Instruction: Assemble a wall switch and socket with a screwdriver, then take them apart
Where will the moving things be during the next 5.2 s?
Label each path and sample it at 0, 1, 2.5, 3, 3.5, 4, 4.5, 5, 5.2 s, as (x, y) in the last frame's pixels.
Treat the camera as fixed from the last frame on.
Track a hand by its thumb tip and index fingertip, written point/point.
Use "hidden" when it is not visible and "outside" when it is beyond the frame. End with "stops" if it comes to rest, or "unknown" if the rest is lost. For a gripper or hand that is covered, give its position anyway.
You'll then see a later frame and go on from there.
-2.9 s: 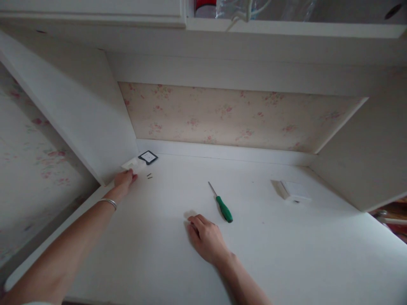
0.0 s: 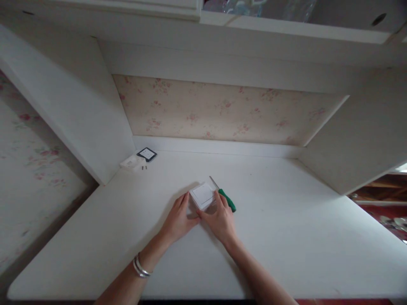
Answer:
green-handled screwdriver: (224, 196) (224, 199) (234, 210) (230, 211) (231, 200) (229, 198) (234, 189) (240, 196) (238, 199)
wall switch body: (203, 197) (197, 200) (195, 202) (197, 204) stops
white square switch frame: (203, 196) (196, 199) (194, 200) (196, 200) (180, 183) (170, 174) (164, 166) stops
left hand: (197, 217)/(190, 191) (193, 212)/(188, 188) (191, 213)/(188, 188) (192, 213)/(188, 188) (180, 192)/(175, 184) (165, 171)/(167, 174) (159, 168)/(156, 168) (200, 204)/(198, 187) (200, 211)/(198, 190)
right hand: (201, 210)/(214, 192) (229, 199)/(229, 192) (236, 211)/(233, 212) (233, 212)/(229, 213) (233, 206)/(230, 200) (230, 201)/(228, 197) (238, 196)/(237, 189) (252, 189)/(249, 191) (250, 191)/(247, 192)

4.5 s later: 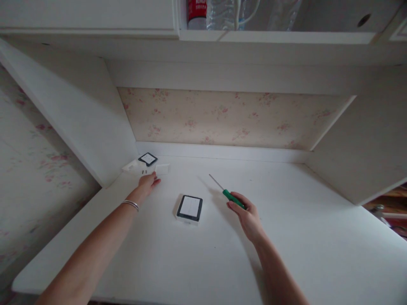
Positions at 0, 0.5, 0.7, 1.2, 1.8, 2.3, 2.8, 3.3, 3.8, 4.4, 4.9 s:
green-handled screwdriver: (228, 195) (233, 202) (230, 205) (217, 196) (227, 201) (215, 192) (215, 187) (227, 203) (209, 201) (223, 201) (228, 210)
left hand: (157, 173)/(155, 172) (191, 209)/(192, 192) (192, 216)/(192, 195) (195, 218)/(194, 198) stops
right hand: (231, 202)/(231, 194) (245, 195)/(242, 197) (242, 197)/(240, 198) (214, 188)/(222, 193) (232, 191)/(235, 198) (214, 188)/(222, 181) (214, 181)/(223, 178) (232, 195)/(240, 199) (210, 197)/(216, 196) (228, 194)/(237, 197) (237, 205)/(242, 210)

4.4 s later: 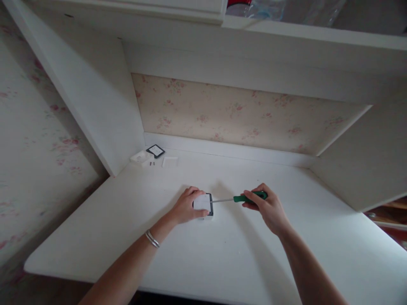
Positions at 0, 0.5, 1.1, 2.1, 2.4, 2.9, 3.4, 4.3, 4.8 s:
green-handled screwdriver: (240, 198) (242, 207) (241, 202) (239, 205) (237, 206) (240, 204) stops
white switch rocker: (207, 202) (206, 202) (207, 202) (206, 202) (206, 202) (196, 187) (169, 181) (177, 164) (179, 163)
left hand: (208, 214)/(207, 195) (208, 214)/(207, 194) (208, 214)/(207, 194) (209, 215)/(207, 194) (208, 215)/(207, 194) (198, 194)/(193, 179) (171, 187)/(169, 176) (177, 168)/(175, 163) (194, 192)/(196, 184)
right hand: (247, 191)/(254, 195) (251, 203)/(255, 208) (250, 197)/(255, 201) (247, 198)/(252, 204) (246, 200)/(250, 206) (249, 201)/(251, 204) (249, 202)/(252, 204) (249, 205)/(250, 202) (250, 203)/(251, 200)

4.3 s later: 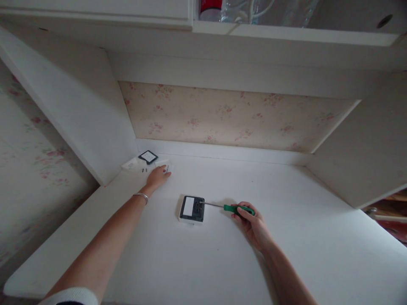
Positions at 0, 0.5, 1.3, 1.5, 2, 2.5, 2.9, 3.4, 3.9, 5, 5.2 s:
green-handled screwdriver: (230, 208) (230, 207) (218, 206) (220, 209) (221, 210) (226, 207) (227, 206) (227, 207) (228, 205) (213, 184) (210, 183)
white switch rocker: (189, 206) (189, 206) (188, 206) (188, 207) (186, 188) (188, 182) (185, 178) (155, 169) (166, 168) (163, 167) (163, 167)
left hand: (169, 173)/(167, 168) (184, 199)/(186, 189) (190, 219)/(191, 198) (190, 219)/(191, 198) (190, 218)/(190, 199) (182, 188)/(185, 186) (181, 180)/(183, 182) (156, 169)/(154, 171) (166, 169)/(165, 167) (190, 220)/(190, 194) (190, 220)/(190, 195)
right hand: (240, 209)/(241, 205) (240, 207)/(242, 204) (222, 201)/(228, 202) (227, 201)/(232, 203) (230, 204)/(233, 206) (237, 203)/(240, 207) (237, 202)/(240, 206) (236, 202)/(239, 206) (239, 201)/(242, 204) (211, 171)/(217, 168) (208, 172)/(213, 168)

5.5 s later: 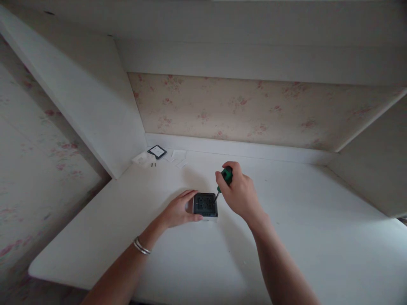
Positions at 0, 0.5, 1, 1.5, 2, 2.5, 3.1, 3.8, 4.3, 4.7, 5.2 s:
right hand: (219, 173)/(223, 168) (218, 173)/(222, 167) (223, 171)/(224, 158) (225, 174)/(222, 159) (224, 173)/(223, 166) (224, 172)/(222, 165) (220, 179)/(217, 169) (225, 172)/(223, 165) (224, 177)/(221, 167) (222, 177)/(222, 167) (220, 177)/(218, 166)

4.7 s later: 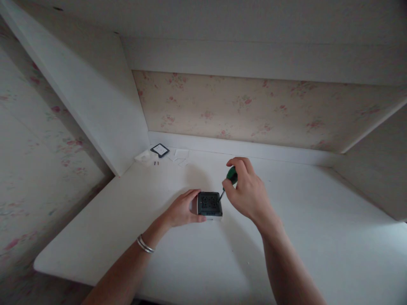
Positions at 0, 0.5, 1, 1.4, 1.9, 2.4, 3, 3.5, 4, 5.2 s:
right hand: (227, 176)/(227, 166) (226, 175)/(224, 165) (227, 178)/(226, 167) (222, 171)/(234, 169) (217, 188)/(215, 176) (214, 175)/(222, 177) (215, 175)/(222, 177) (220, 183)/(213, 170) (216, 174)/(219, 171) (215, 182)/(219, 173)

